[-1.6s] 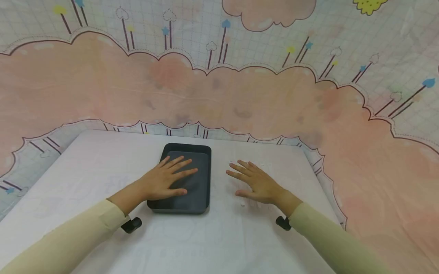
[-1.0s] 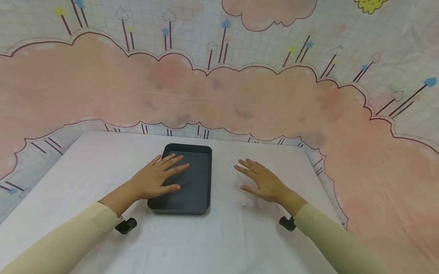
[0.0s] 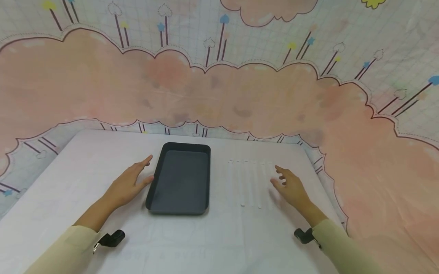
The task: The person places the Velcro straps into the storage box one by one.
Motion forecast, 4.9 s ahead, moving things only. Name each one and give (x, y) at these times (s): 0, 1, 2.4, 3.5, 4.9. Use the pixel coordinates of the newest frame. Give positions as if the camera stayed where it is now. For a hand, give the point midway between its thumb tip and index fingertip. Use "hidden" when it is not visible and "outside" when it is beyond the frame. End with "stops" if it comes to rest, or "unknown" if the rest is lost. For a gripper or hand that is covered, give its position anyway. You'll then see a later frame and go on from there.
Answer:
left hand: (149, 166) (149, 175) (149, 179) stops
right hand: (268, 173) (272, 184) (271, 188) stops

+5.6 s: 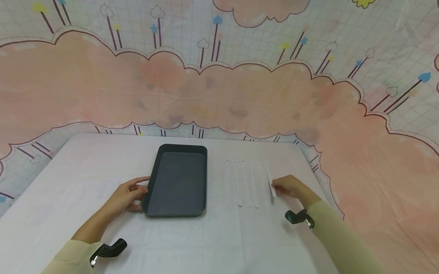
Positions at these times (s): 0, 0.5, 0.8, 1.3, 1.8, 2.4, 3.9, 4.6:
white Velcro strap: (271, 183) (271, 181) (271, 180) (269, 181) (264, 182) (251, 181) (212, 177) (196, 178)
right hand: (267, 186) (267, 185) (267, 185) (265, 185) (260, 186) (247, 183) (208, 181) (191, 182)

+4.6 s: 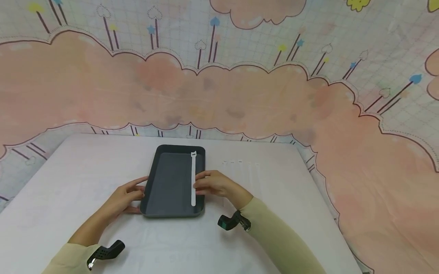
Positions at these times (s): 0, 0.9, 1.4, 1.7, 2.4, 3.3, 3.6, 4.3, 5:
white Velcro strap: (193, 179) (181, 181) (172, 182) (168, 184) (162, 186) stops
right hand: (189, 183) (176, 186) (167, 186) (163, 187) (158, 190) (157, 191) (157, 191) (196, 171) (260, 175)

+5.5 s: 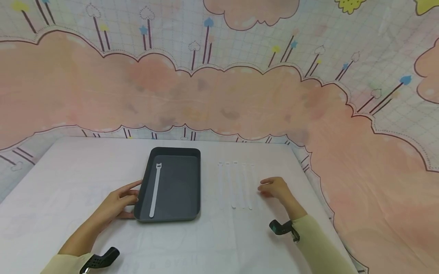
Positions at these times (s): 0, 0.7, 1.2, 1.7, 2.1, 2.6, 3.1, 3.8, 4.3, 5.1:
white Velcro strap: (257, 186) (257, 186) (257, 186) (256, 187) (257, 187) (257, 187) (257, 185) (254, 185) (250, 186) (232, 178)
right hand: (255, 186) (254, 189) (253, 189) (253, 188) (252, 187) (252, 186) (253, 186) (249, 186) (245, 187) (227, 179)

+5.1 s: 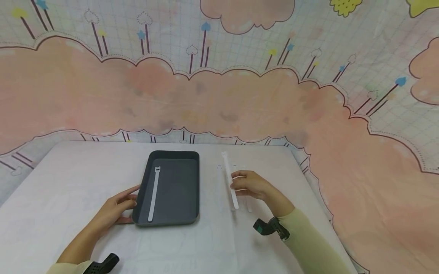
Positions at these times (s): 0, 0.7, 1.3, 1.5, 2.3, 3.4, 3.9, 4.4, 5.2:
white Velcro strap: (230, 181) (218, 182) (201, 184) (198, 185) (184, 186) (174, 189) (171, 191) (167, 194) (165, 194)
right hand: (226, 182) (213, 184) (197, 186) (194, 186) (179, 189) (169, 192) (167, 193) (163, 196) (161, 197)

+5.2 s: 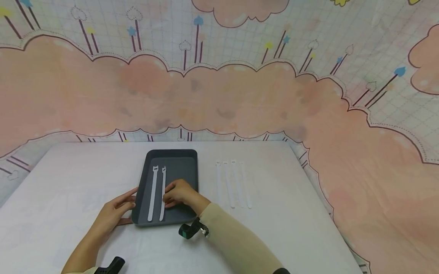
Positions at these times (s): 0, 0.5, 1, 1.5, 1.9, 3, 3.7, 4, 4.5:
right hand: (159, 196) (158, 198) (159, 198) (160, 197) (187, 178) (243, 188) stops

